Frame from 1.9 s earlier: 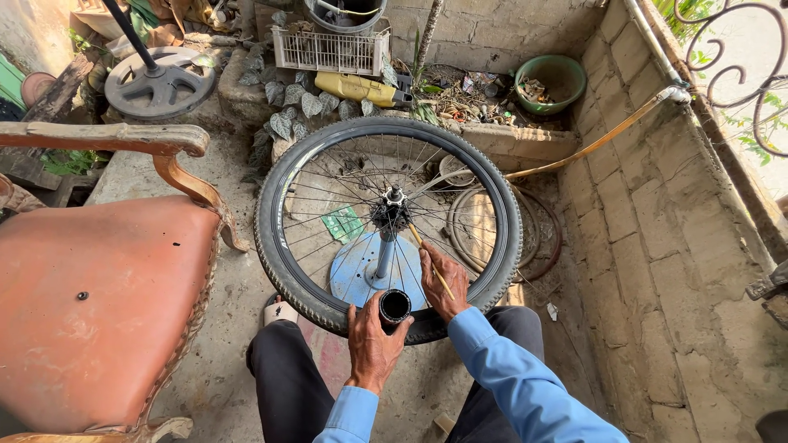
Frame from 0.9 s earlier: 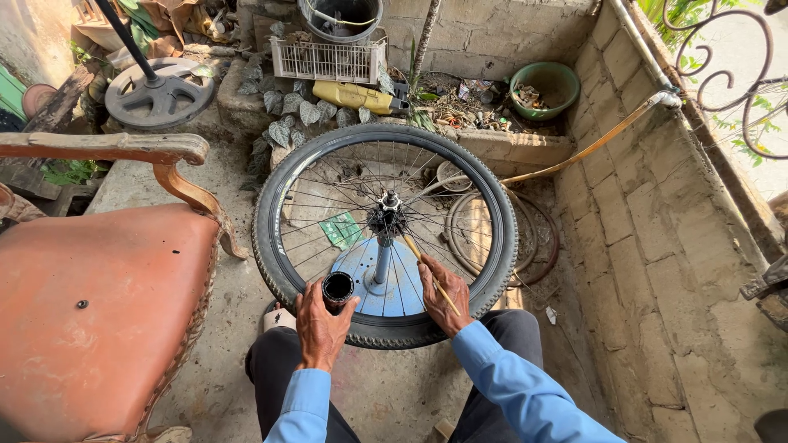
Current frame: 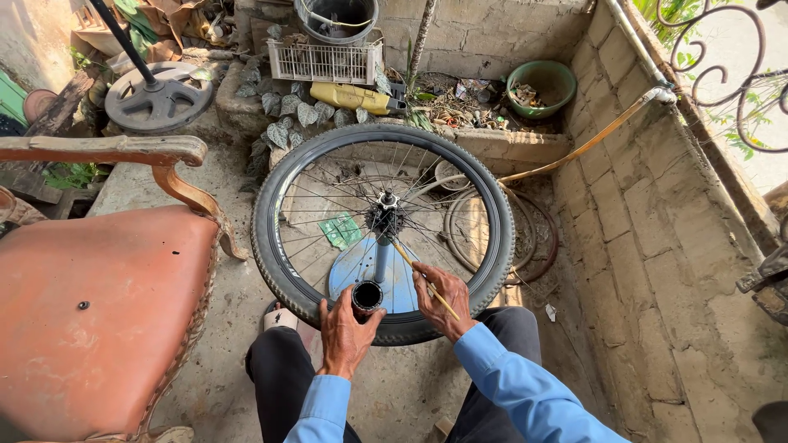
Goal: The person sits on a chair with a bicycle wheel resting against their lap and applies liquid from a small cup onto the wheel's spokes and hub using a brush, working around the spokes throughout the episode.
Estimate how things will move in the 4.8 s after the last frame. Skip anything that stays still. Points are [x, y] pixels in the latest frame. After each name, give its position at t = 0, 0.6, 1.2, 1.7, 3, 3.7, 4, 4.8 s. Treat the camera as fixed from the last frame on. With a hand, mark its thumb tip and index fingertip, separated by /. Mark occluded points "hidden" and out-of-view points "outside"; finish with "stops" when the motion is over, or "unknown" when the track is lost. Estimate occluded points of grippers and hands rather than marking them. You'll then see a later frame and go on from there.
small black cup: [367, 298] [365, 302] [369, 306] [377, 307] stops
thin wooden-handled paintbrush: [424, 277] [425, 258] [429, 253] [451, 264] [430, 255] [433, 254] [441, 258] [437, 261]
left hand: [383, 311]/[353, 285] [383, 313]/[356, 287] [387, 317]/[360, 290] [392, 319]/[368, 293] stops
right hand: [416, 275]/[414, 264] [414, 258]/[417, 244] [423, 245]/[420, 237] [455, 255]/[445, 254] [426, 247]/[421, 240] [427, 246]/[424, 239] [440, 249]/[435, 242] [437, 250]/[432, 243]

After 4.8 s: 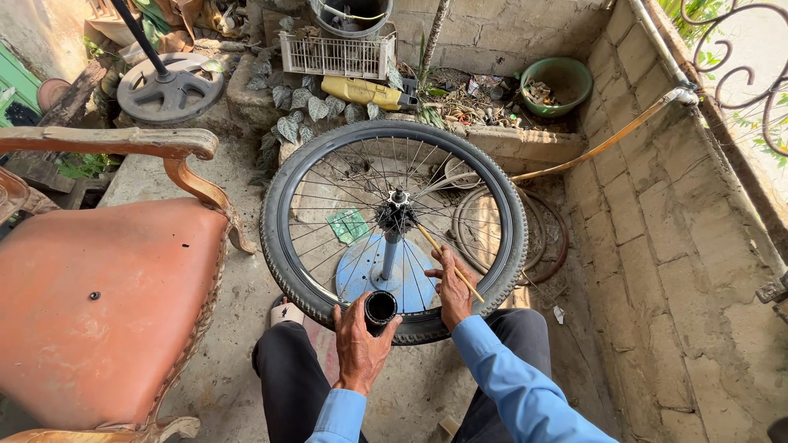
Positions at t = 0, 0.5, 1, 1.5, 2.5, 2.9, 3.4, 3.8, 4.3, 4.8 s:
small black cup: [380, 309] [369, 305] [375, 305] [390, 300] [384, 309] [384, 311] [381, 311] [382, 313] [383, 314] [376, 328]
thin wooden-handled paintbrush: [447, 260] [446, 261] [466, 278] [464, 280] [445, 252] [456, 256] [446, 257] [445, 254] [443, 252] [524, 344]
left hand: [399, 320]/[372, 293] [388, 316]/[358, 293] [394, 318]/[367, 291] [405, 314]/[380, 287] [402, 320]/[376, 293] [402, 321]/[376, 293] [401, 321]/[374, 294] [402, 324]/[374, 296] [402, 326]/[375, 298] [399, 340]/[369, 312]
right hand: [447, 248]/[442, 241] [444, 252]/[439, 246] [465, 275]/[462, 265] [459, 278]/[457, 267] [437, 243]/[436, 233] [450, 245]/[450, 236] [438, 246]/[436, 238] [437, 245]/[436, 236] [435, 243]/[436, 235] [535, 338]/[519, 331]

